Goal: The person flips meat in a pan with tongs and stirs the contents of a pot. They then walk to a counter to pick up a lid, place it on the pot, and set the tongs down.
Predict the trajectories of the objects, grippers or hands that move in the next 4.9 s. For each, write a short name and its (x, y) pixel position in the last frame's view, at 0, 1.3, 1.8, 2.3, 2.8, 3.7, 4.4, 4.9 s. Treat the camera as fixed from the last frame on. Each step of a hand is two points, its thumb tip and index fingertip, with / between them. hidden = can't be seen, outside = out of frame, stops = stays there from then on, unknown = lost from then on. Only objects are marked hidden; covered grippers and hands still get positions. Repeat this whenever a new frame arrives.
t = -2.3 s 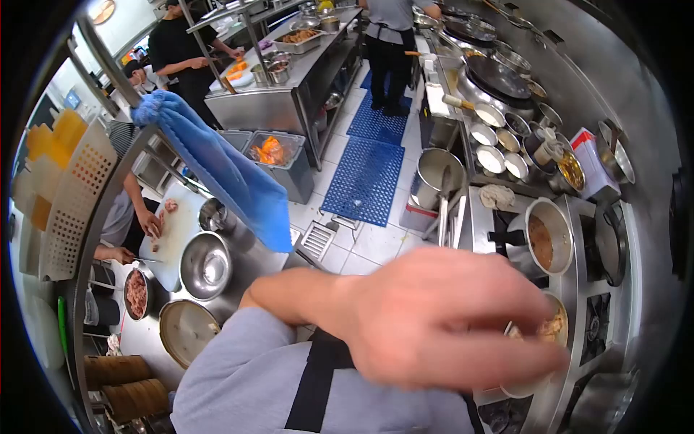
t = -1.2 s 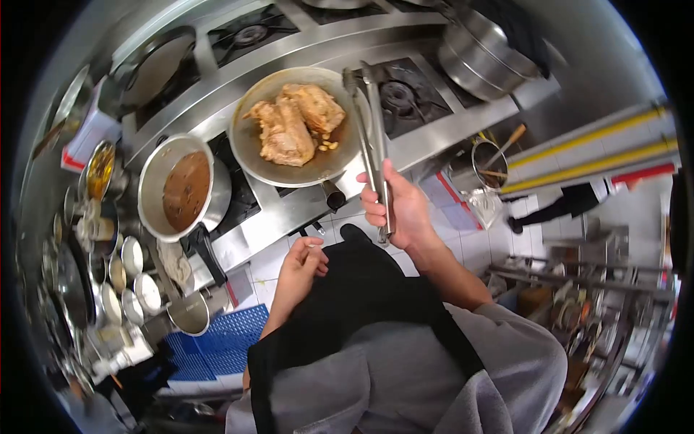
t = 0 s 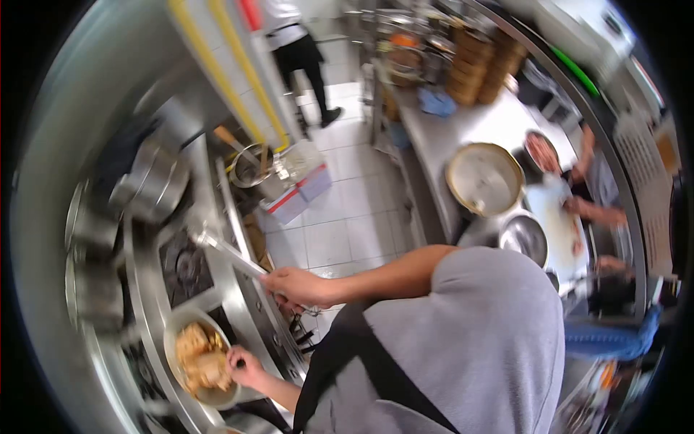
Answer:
metal tongs: (236, 258) (396, 164) (414, 148) (399, 177) (389, 185) (391, 173) stops
frying pan with meat: (202, 358) (194, 334) (193, 338) (200, 358) stops
left hand: (225, 357)/(226, 352) (202, 338)/(203, 337) (198, 343)/(200, 341) (208, 347)/(214, 341) (222, 347)/(226, 347) (223, 351)/(226, 349) unknown
right hand: (260, 272)/(273, 294) (407, 187)/(410, 196) (422, 173)/(430, 178) (416, 194)/(423, 193) (409, 198)/(420, 197) (405, 195)/(417, 193) stops

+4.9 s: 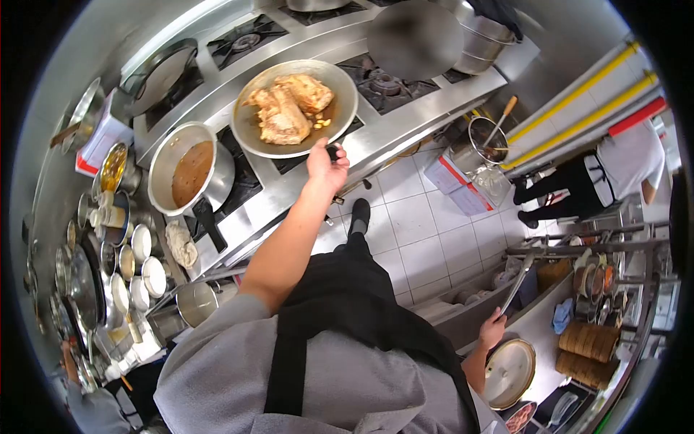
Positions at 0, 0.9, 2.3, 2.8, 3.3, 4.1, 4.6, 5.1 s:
metal tongs: (514, 290) (514, 288) (515, 288) (509, 289) (511, 289) (513, 290) (515, 292) (529, 291)
left hand: (326, 134)/(331, 139) (326, 135)/(331, 140) (328, 137)/(337, 146) (336, 246)/(334, 249) (325, 247)/(323, 243) (468, 210)/(465, 211) (467, 227)/(462, 225) (463, 221)/(460, 218)
right hand: (499, 306)/(498, 315) (499, 306)/(498, 315) (503, 310)/(501, 319) (497, 310)/(497, 320) (498, 311)/(497, 320) (500, 312)/(498, 321) (502, 313)/(499, 322) (516, 308)/(514, 316)

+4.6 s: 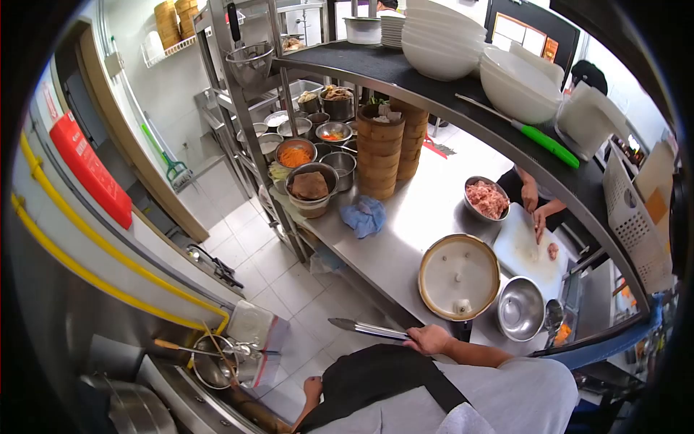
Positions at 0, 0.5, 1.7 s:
metal tongs: (374, 330) (364, 310) (359, 313)
left hand: (319, 374)/(319, 376) (314, 377)/(313, 379) (311, 389)/(311, 391)
right hand: (405, 341)/(413, 334) (393, 327)/(401, 320) (391, 327)/(400, 320)

